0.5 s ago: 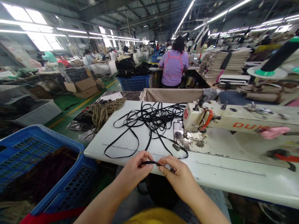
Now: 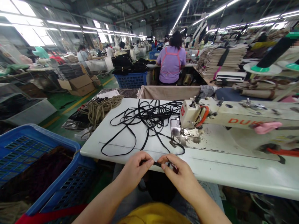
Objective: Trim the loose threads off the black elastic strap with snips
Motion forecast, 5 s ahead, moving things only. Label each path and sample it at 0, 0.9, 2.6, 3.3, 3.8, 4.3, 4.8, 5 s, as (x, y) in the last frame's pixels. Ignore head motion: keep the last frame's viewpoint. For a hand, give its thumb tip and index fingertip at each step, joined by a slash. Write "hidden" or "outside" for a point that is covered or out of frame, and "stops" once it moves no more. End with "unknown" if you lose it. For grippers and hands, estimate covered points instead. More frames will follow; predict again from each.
metal thread snips: (173, 167) (170, 169) hidden hidden (217, 182) (188, 179) (180, 177) (185, 170)
right hand: (163, 164)/(159, 164) (169, 164)/(165, 163) unknown

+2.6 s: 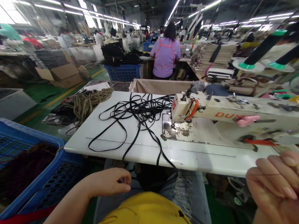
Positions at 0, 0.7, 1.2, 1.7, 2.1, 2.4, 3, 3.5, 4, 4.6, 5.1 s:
metal thread snips: hidden hidden (202, 170) (176, 170) (168, 168) (173, 162) (194, 164) (265, 167) (232, 179) (154, 164) (159, 164)
left hand: (129, 187)/(130, 184) (178, 184)/(182, 184) (161, 171)/(160, 180) (152, 171)/(153, 176) (154, 173)/(151, 183) (154, 175)/(150, 177) (158, 180)/(150, 178) (150, 162)/(146, 165) (156, 166)/(156, 173) (144, 170)/(144, 166) (144, 161)/(144, 169)

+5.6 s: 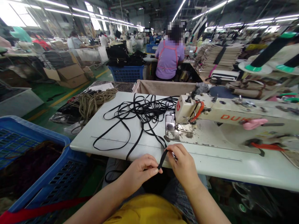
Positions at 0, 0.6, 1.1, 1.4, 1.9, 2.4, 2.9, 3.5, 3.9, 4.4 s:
black elastic strap: (140, 116) (143, 114) (143, 116) (144, 116) (144, 116) (144, 115) (145, 115) stops
metal thread snips: (175, 157) (189, 163) (198, 176) (188, 175) (188, 173) (197, 178) (201, 180) (207, 187) (207, 181) (213, 178)
left hand: (159, 168)/(160, 172) (174, 173)/(174, 164) (178, 172)/(176, 166) (174, 171)/(175, 170) (175, 173)/(176, 174) (181, 175)/(179, 167) (187, 180)/(186, 171) (189, 173)/(187, 171) (187, 172)/(188, 171) (191, 176)/(188, 179)
right hand: (171, 151)/(165, 149) (179, 156)/(177, 155) (186, 166)/(183, 167) (183, 168)/(175, 161) (182, 166)/(178, 166) (184, 170)/(182, 174) (191, 173)/(189, 177) (197, 174)/(192, 172) (202, 172)/(199, 174) (201, 167)/(197, 169)

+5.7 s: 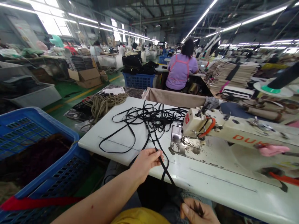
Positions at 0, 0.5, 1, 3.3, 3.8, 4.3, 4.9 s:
metal thread snips: hidden hidden outside hidden outside (215, 197) (212, 201)
left hand: (163, 151)/(163, 154) (152, 132)/(151, 134) (142, 124)/(142, 123) (159, 137)/(153, 124) (144, 133)/(142, 131) (199, 207)/(196, 198) (197, 192)/(190, 187)

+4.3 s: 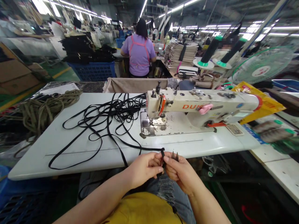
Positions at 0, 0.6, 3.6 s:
black elastic strap: (111, 117) (112, 116) (118, 114)
left hand: (165, 171)/(164, 164) (162, 160)/(158, 159) unknown
right hand: (164, 155)/(161, 157) (160, 161)/(163, 167) unknown

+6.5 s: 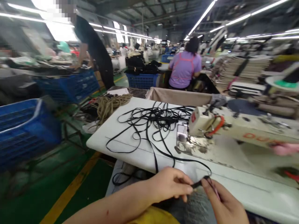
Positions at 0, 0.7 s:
metal thread snips: (213, 187) (207, 203)
right hand: (201, 183)/(200, 184) (209, 198)/(198, 183)

